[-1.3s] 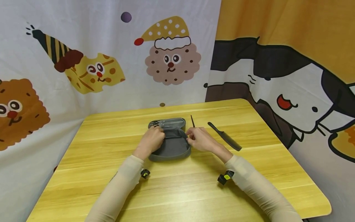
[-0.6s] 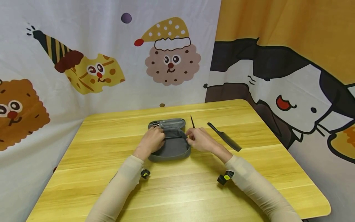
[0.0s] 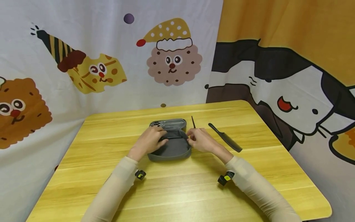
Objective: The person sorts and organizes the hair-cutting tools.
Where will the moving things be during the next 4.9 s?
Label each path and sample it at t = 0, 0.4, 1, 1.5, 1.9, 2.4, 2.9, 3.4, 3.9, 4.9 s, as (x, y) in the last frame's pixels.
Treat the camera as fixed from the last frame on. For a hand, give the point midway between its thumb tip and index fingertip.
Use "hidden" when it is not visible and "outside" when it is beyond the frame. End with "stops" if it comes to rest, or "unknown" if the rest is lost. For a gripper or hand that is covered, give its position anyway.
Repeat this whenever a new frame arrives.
left hand: (168, 137) (166, 133) (160, 136) (157, 141) (157, 144) stops
right hand: (188, 138) (188, 138) (188, 138) (188, 138) (188, 138) (188, 139) (188, 135) (193, 131) (194, 132) (200, 136)

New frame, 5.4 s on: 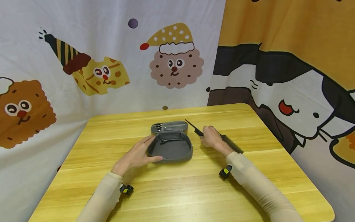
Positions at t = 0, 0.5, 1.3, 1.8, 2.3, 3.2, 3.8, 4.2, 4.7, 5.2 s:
black rat-tail comb: (199, 131) (199, 131) (203, 123) (197, 112) (187, 113) (183, 118) (185, 122) (184, 116) (178, 128) (177, 132)
left hand: (159, 147) (159, 147) (159, 148) (160, 146) (160, 146) (160, 146) (154, 134) (155, 121) (161, 127) (165, 130)
right hand: (204, 137) (204, 136) (208, 129) (202, 120) (194, 119) (192, 123) (193, 125) (193, 122) (190, 130) (188, 133)

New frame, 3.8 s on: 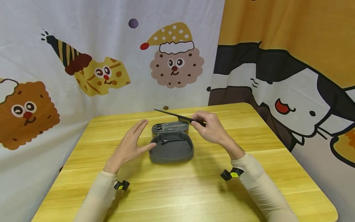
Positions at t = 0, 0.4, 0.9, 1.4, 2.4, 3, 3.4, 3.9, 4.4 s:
black rat-tail comb: (181, 117) (180, 114) (178, 122) (177, 126) (173, 129) (173, 130) (173, 131) (173, 130) (167, 131)
left hand: (152, 133) (153, 119) (158, 125) (163, 128) (159, 129) (158, 130) (158, 130) (156, 130) (149, 132)
right hand: (192, 123) (192, 120) (188, 128) (186, 131) (184, 133) (184, 133) (182, 132) (179, 126) (186, 118)

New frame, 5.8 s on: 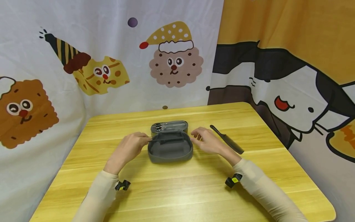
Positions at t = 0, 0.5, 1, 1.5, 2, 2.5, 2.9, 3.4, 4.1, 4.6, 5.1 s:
left hand: (148, 142) (149, 143) (152, 143) (157, 144) (159, 143) (160, 145) (159, 147) (159, 148) (160, 148) (163, 146) (162, 138)

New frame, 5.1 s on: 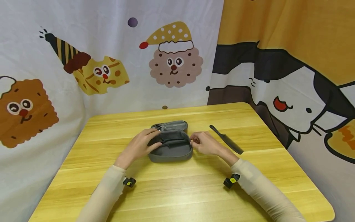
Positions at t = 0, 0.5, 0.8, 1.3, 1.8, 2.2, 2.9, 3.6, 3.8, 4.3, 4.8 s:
left hand: (162, 138) (158, 142) (157, 142) stops
right hand: (191, 142) (191, 142) (191, 142) (191, 142) (191, 142) (191, 142) (193, 135) (216, 135) (221, 137) (226, 140) (227, 143)

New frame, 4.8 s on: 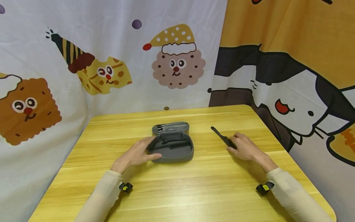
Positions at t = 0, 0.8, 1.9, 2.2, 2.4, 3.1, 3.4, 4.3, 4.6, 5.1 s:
black wide comb with handle: (228, 141) (229, 141) (230, 138) (229, 138) (229, 135) (213, 129) (204, 128) (181, 130) stops
right hand: (229, 144) (230, 145) (236, 143) (236, 142) (236, 140) (219, 132) (210, 132) (191, 135) stops

